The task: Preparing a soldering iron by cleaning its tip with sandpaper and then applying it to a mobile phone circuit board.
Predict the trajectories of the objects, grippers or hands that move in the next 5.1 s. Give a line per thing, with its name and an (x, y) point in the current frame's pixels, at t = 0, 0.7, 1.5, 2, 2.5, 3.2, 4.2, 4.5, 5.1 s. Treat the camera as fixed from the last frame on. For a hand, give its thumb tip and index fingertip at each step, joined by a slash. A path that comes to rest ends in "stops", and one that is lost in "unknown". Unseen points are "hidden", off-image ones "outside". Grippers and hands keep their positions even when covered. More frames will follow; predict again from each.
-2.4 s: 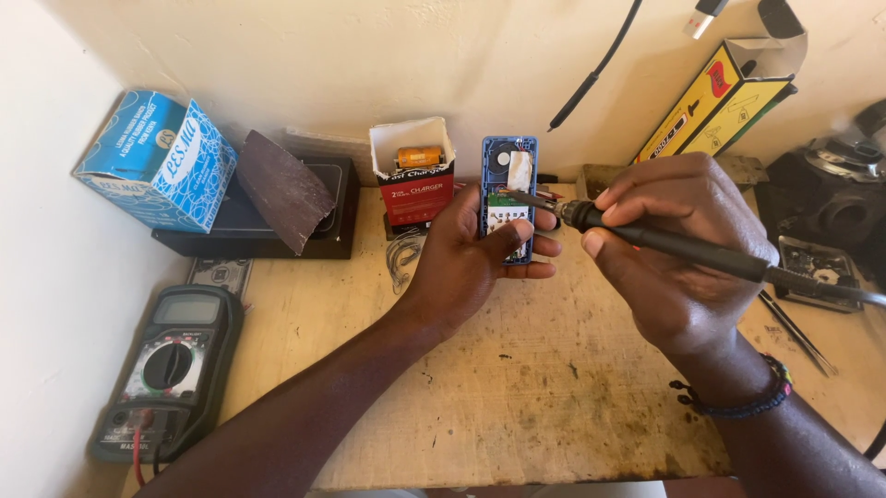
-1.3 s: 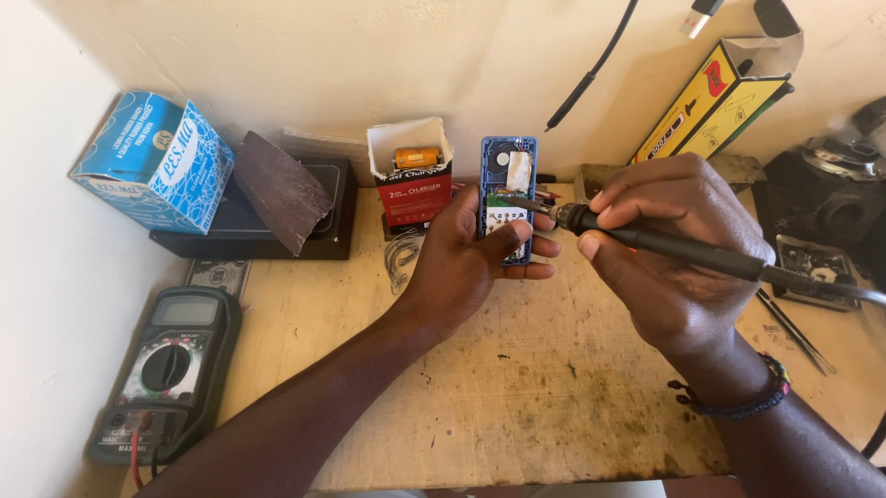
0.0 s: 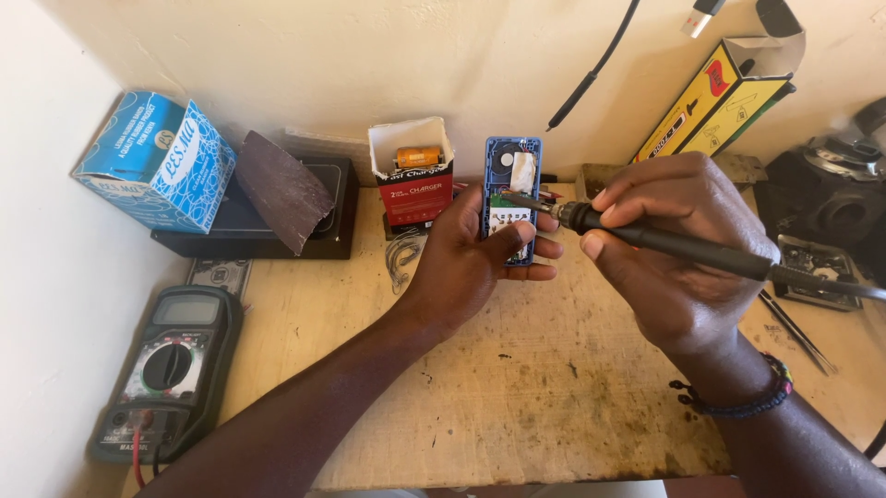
black soldering iron: (645, 237) (641, 238) (690, 199) (769, 156) (768, 152) (700, 143) (693, 162) (686, 166) (729, 153)
blue opened phone with circuit board: (511, 201) (511, 201) (512, 200) (509, 199) (549, 318) stops
brown sandpaper piece: (284, 192) (284, 192) (284, 192) (284, 192) (284, 192) (285, 204) (496, 176) (494, 174) (482, 176)
left hand: (535, 221)/(533, 203) (535, 221)/(535, 203) (536, 220)/(536, 204) (530, 218)/(531, 203) (575, 343)/(505, 285) (272, 178)/(276, 135) (496, 162)/(483, 193) (488, 163)/(517, 163) (465, 164)/(428, 192)
right hand: (589, 223)/(614, 222) (585, 224)/(609, 224) (642, 210)/(679, 188) (769, 168)/(777, 151) (758, 154)/(767, 146) (697, 111)/(702, 134) (656, 177)/(694, 165) (657, 180)/(689, 175) (659, 153)/(684, 155)

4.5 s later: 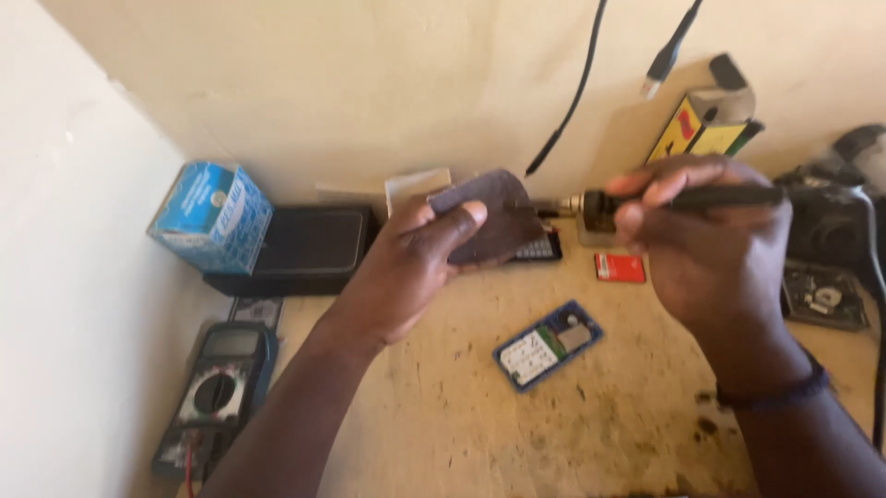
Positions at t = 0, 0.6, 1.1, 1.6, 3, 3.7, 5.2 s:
black soldering iron: (651, 203) (689, 190) (678, 180) (684, 180) (668, 220) (620, 258) (610, 271)
blue opened phone with circuit board: (548, 344) (548, 344) (548, 344) (548, 338) (508, 241) stops
brown sandpaper piece: (485, 219) (478, 220) (313, 239) stops
left hand: (482, 208)/(509, 206) (465, 210)/(435, 234) (301, 195)/(238, 130) (543, 361)/(526, 340) (531, 270)/(523, 241) (535, 274)/(532, 245) (536, 271)/(531, 243)
right hand: (629, 216)/(652, 211) (632, 192)/(651, 194) (645, 174)/(668, 174) (644, 171)/(672, 171) (628, 202)/(653, 206) (575, 241)/(596, 247) (564, 261)/(582, 264)

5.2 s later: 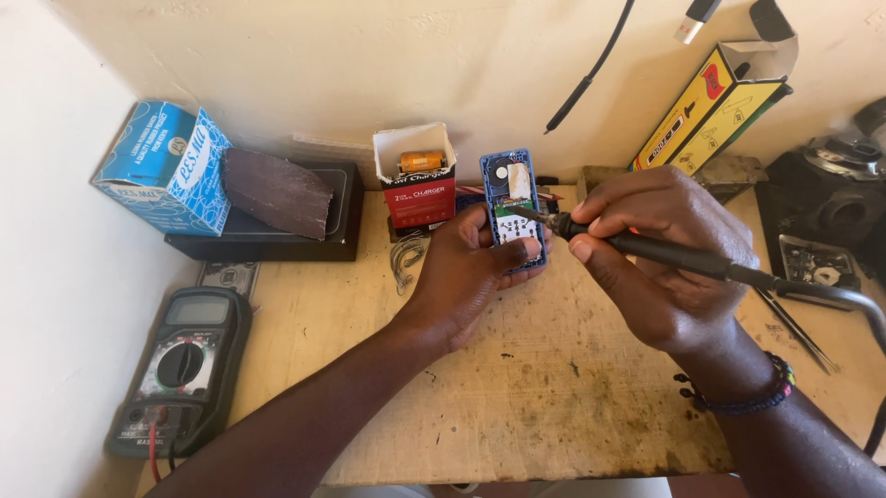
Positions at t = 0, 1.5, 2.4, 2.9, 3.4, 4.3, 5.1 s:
black soldering iron: (630, 243) (637, 238) (643, 235) (655, 228) (664, 224) (654, 226) (664, 225)
right hand: (577, 231)/(598, 234) (584, 221)/(608, 228) (592, 215)/(612, 221) (599, 207)/(622, 215) (612, 202)/(638, 210) (604, 206)/(627, 214) (611, 205)/(635, 211)

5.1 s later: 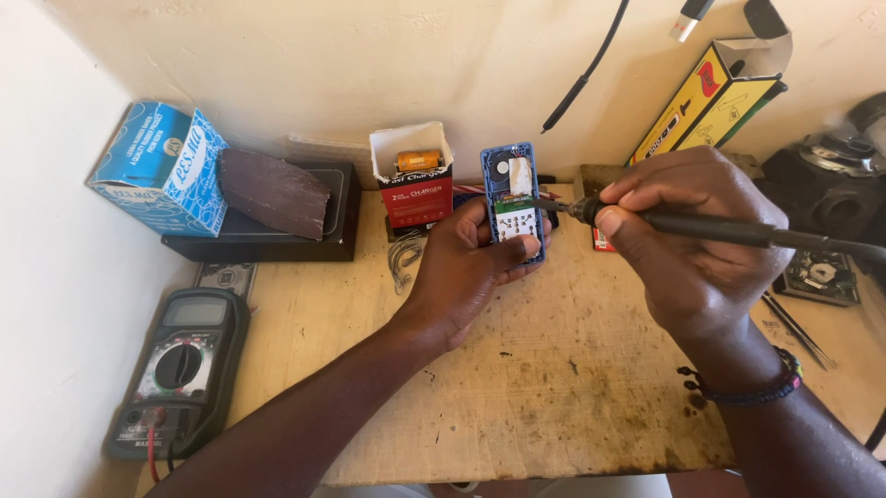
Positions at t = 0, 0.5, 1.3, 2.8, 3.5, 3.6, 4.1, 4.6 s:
black soldering iron: (660, 221) (663, 222) (659, 222) (716, 129) (713, 139) (724, 136) (743, 149) (696, 163)
blue opened phone with circuit board: (514, 203) (513, 202) (515, 202) (541, 321) (537, 309) stops
brown sandpaper piece: (273, 192) (273, 192) (273, 192) (273, 192) (288, 196) (293, 202) (465, 171) (480, 189)
left hand: (536, 242)/(536, 206) (538, 242)/(537, 205) (537, 241)/(538, 205) (563, 318)/(540, 303) (246, 194)/(269, 184) (251, 197)/(269, 190) (459, 164)/(485, 142) (469, 179)/(500, 165)
right hand: (608, 202)/(631, 208) (609, 201)/(635, 210) (606, 201)/(629, 208) (727, 86)/(727, 133) (691, 116)/(729, 126) (691, 118)/(720, 126) (708, 163)/(755, 152) (635, 164)/(667, 166)

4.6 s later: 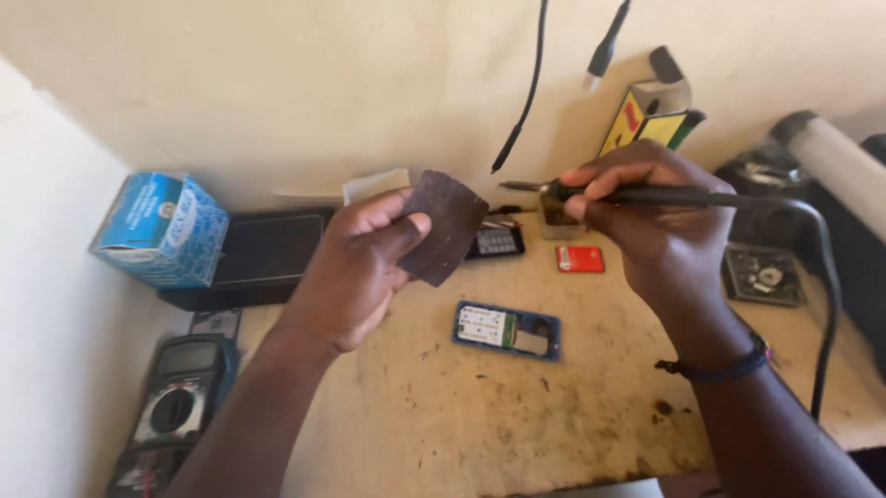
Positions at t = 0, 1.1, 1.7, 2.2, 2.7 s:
black soldering iron: (616, 194) (653, 157) (655, 155) (655, 174) (879, 145)
brown sandpaper piece: (438, 227) (272, 211) (257, 253) stops
left hand: (427, 220)/(456, 204) (246, 209)/(229, 245) (285, 170)/(282, 152) (393, 235)/(372, 187) (408, 187)/(385, 188)
right hand: (568, 197)/(592, 198) (693, 120)/(675, 140) (666, 131)/(676, 153) (623, 152)/(651, 160) (841, 115)/outside

